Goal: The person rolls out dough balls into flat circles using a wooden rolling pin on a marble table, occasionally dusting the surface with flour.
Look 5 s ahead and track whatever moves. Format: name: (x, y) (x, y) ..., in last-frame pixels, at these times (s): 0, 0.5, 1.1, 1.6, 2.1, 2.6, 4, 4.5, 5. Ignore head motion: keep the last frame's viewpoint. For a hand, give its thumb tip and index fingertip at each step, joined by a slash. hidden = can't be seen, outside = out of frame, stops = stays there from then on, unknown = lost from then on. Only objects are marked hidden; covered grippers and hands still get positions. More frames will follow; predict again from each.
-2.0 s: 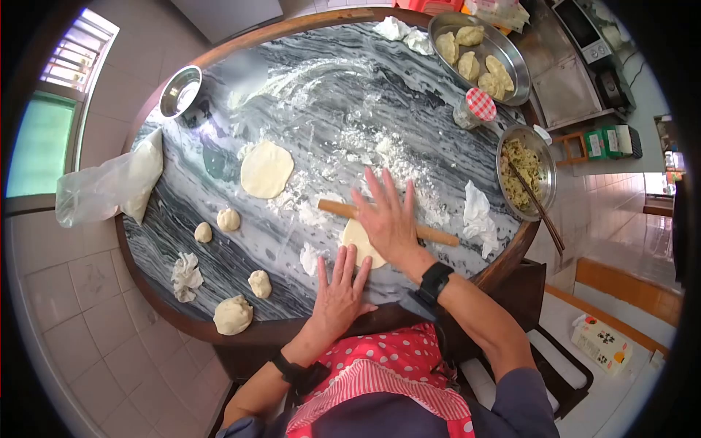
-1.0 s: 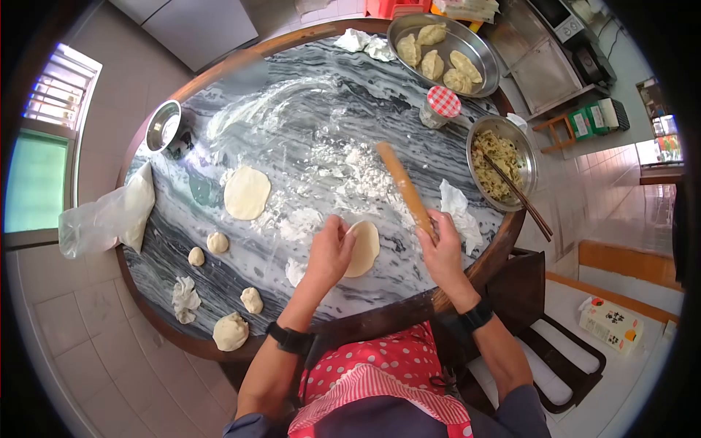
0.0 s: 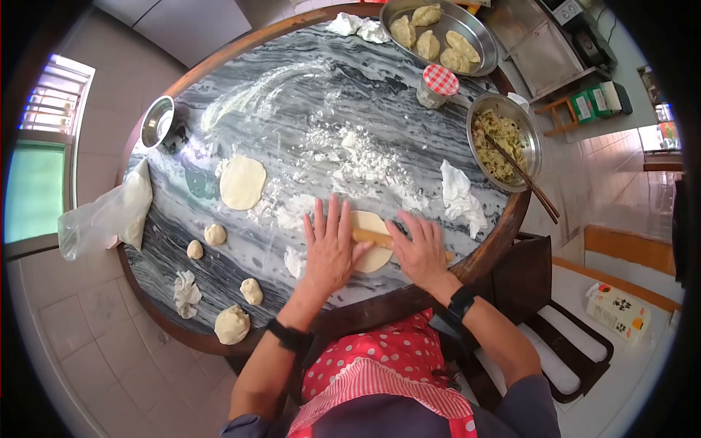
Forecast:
wooden rolling pin: (387, 241) (392, 227) (383, 206) (391, 182) (384, 186) (384, 186) (375, 182) (379, 185) (396, 185)
flat round dough wrapper: (365, 242) (365, 242) (365, 242) (369, 234) (371, 252) (270, 230) (270, 246) stops
small piece of dough: (252, 291) (252, 291) (252, 291) (252, 291) (252, 291) (252, 291) (273, 297) (309, 270) (328, 251)
left hand: (367, 245)/(343, 203) (375, 216)/(349, 176) (320, 211)/(315, 202) (343, 230)/(340, 225) (349, 259)/(352, 250) (249, 259)/(250, 251) (278, 301)/(270, 292) (316, 292)/(318, 265) (336, 267)/(331, 248)
right hand: (394, 245)/(391, 222) (395, 218)/(401, 183) (409, 224)/(411, 196) (401, 214)/(396, 193) (371, 232)/(365, 223) (283, 235)/(272, 234) (390, 212)/(386, 203) (409, 221)/(406, 210) (437, 221)/(436, 204)

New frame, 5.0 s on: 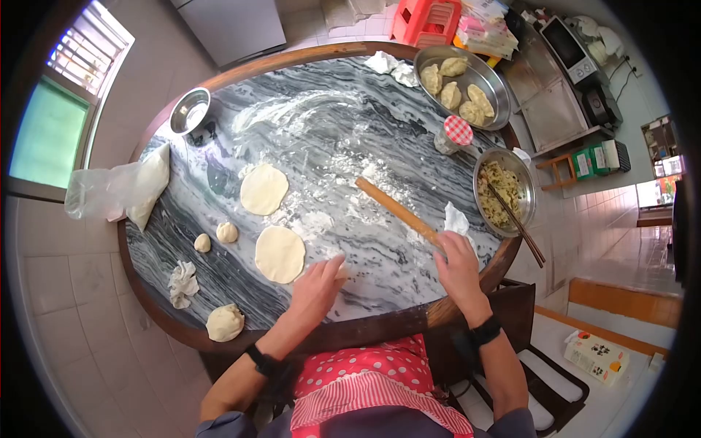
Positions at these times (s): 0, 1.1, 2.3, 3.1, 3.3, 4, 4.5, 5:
wooden rolling pin: (406, 217) (464, 236) (457, 255) (444, 259) (429, 268) (427, 276) (422, 262) (432, 264)
small piece of dough: (337, 266) (425, 241) (425, 273) (422, 269) stops
left hand: (341, 282)/(341, 264) (423, 245)/(418, 229) (425, 310)/(430, 270) (407, 266)/(399, 256) (372, 256)/(369, 240) (403, 270)/(396, 238) (376, 257)/(371, 239) (419, 284)/(423, 261)
right hand: (438, 254)/(439, 238) (472, 275)/(481, 262) (466, 289)/(476, 276) (457, 290)/(467, 274) (447, 296)/(454, 278) (435, 282)/(444, 259) (442, 286)/(447, 266) (449, 296)/(458, 280)

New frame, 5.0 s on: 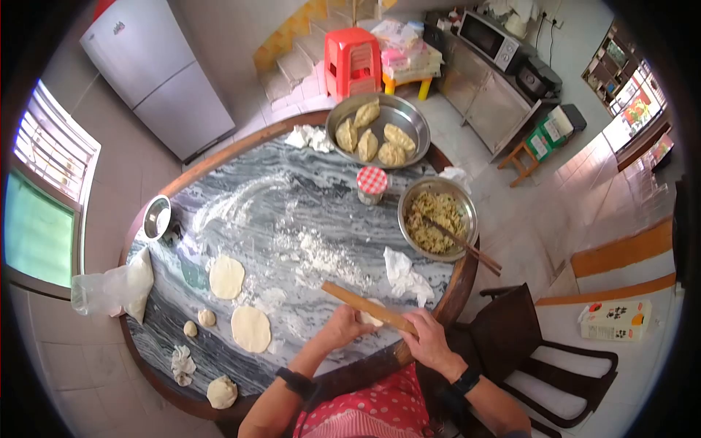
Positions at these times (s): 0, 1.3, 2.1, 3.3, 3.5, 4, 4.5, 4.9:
wooden rolling pin: (375, 310) (351, 320) (368, 306) (362, 286) (391, 262) (347, 334) (354, 327) (360, 317)
small piece of dough: (371, 313) (346, 317) (346, 317) (356, 298) (355, 317) (342, 323) stops
left hand: (373, 329)/(373, 308) (336, 349)/(327, 343) (362, 310)/(332, 267) (347, 309)/(348, 295) (350, 317)/(354, 315) (332, 344)/(331, 338) (333, 309)/(320, 283) (340, 286)/(329, 260)
right hand: (401, 334)/(405, 318) (378, 342)/(379, 326) (373, 306)/(375, 278) (391, 318)/(394, 303) (408, 303)/(411, 290) (381, 352)/(378, 334) (380, 333)/(378, 310) (384, 315)/(384, 290)

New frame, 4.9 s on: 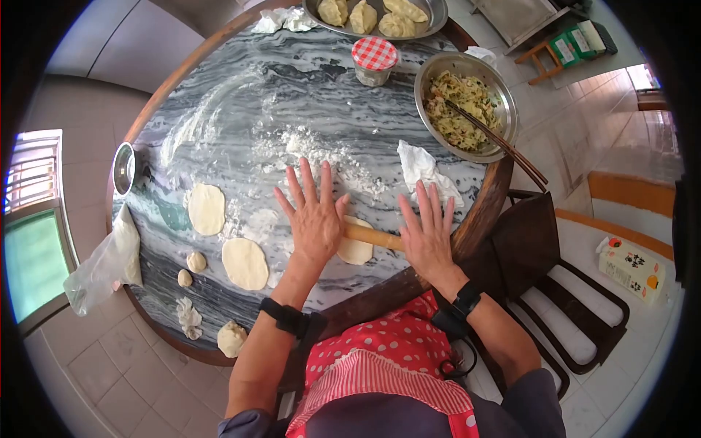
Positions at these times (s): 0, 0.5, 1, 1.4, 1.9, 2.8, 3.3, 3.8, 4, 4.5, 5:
wooden rolling pin: (372, 237) (379, 218) (360, 189) (421, 188) (431, 192) (430, 200) (423, 201) (418, 205) (398, 219) (362, 239) (350, 216)
small piece of dough: (353, 241) (353, 241) (351, 236) (362, 237) (380, 251) (343, 203) (352, 181) (358, 187) (352, 232) (342, 233) (342, 233)
left hand: (343, 197)/(324, 164) (325, 161)/(305, 134) (338, 229)/(326, 211) (357, 239)/(352, 232) (363, 243)/(367, 229) (333, 204)/(318, 198) (335, 188)/(332, 179) (354, 213)/(357, 201) (339, 258)/(346, 246) (353, 259)/(306, 218) (358, 244)/(293, 188)
right hand: (402, 231)/(401, 199) (393, 220)/(394, 188) (400, 215)/(398, 194) (439, 236)/(443, 218) (446, 244)/(450, 226) (449, 244)/(451, 228) (444, 245)/(449, 228) (440, 249)/(444, 232) (430, 252)/(433, 233) (392, 243)/(378, 228) (371, 194)/(354, 164)

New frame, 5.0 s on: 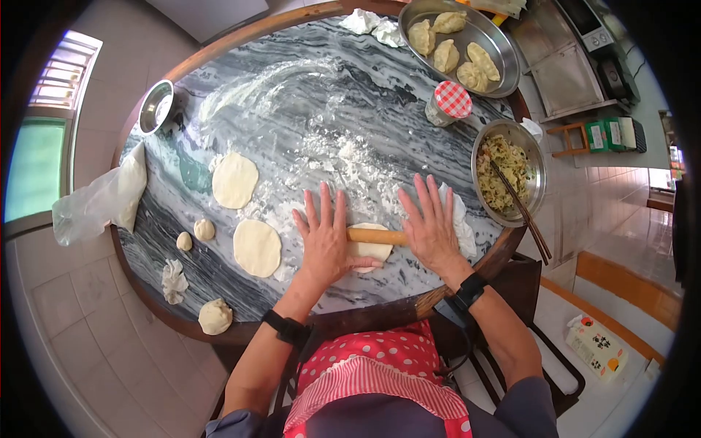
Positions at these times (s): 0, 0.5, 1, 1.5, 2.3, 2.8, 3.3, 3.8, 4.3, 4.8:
wooden rolling pin: (381, 237) (378, 234) (407, 206) (451, 230) (395, 237) (399, 215) (383, 209) (390, 213) (369, 228) (366, 251)
small piece of dough: (368, 245) (368, 245) (370, 242) (379, 222) (374, 224) (374, 224) (375, 216) (369, 228) (353, 238) (352, 234)
left hand: (379, 264)/(336, 193) (337, 251)/(314, 226) (364, 244)/(351, 225) (371, 224)/(375, 215) (373, 224)/(360, 187) (381, 186)/(367, 151) (364, 220)/(348, 208) (361, 224)/(363, 217) (346, 269)/(342, 255) (356, 299)/(347, 255)
right hand: (405, 223)/(402, 192) (407, 248)/(411, 221) (427, 253)/(434, 236) (451, 278)/(459, 265) (408, 250)/(413, 224) (415, 210)/(420, 181) (406, 233)/(412, 213) (411, 245)/(408, 242) (397, 255)/(400, 232) (330, 245)/(330, 211)

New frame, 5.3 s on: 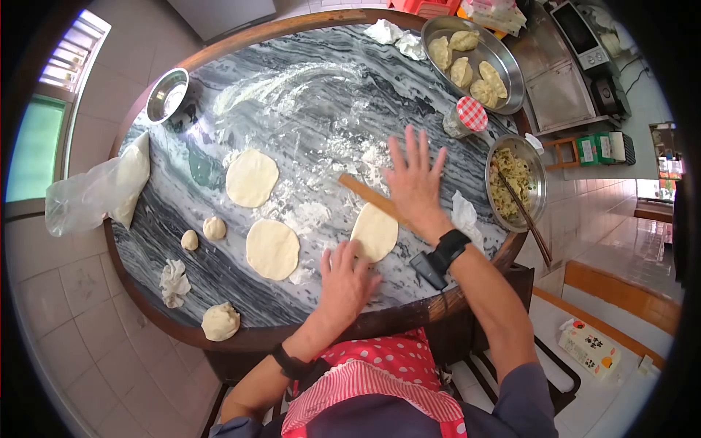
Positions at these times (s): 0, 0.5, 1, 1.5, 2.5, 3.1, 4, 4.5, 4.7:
wooden rolling pin: (394, 211) (416, 198) (399, 252) (402, 246) (418, 220) (406, 268) (406, 232) (416, 222) (426, 215)
small piece of dough: (375, 232) (383, 233) (389, 257) (384, 253) (399, 253) (396, 261) (394, 256) (399, 257) (403, 261)
left hand: (372, 283)/(367, 249) (368, 230)/(364, 218) (357, 275)/(351, 262) (379, 311)/(383, 276) (387, 244)/(378, 226) (377, 317)/(389, 284) (379, 322)/(387, 284) (382, 249)/(381, 234) (385, 253)/(383, 242)
right hand: (384, 175)/(387, 144) (414, 209)/(416, 186) (403, 265)/(401, 241) (381, 222)/(386, 191) (423, 235)/(425, 213) (415, 280)/(415, 260) (401, 186)/(413, 154) (412, 230)/(413, 210) (429, 232)/(433, 214)

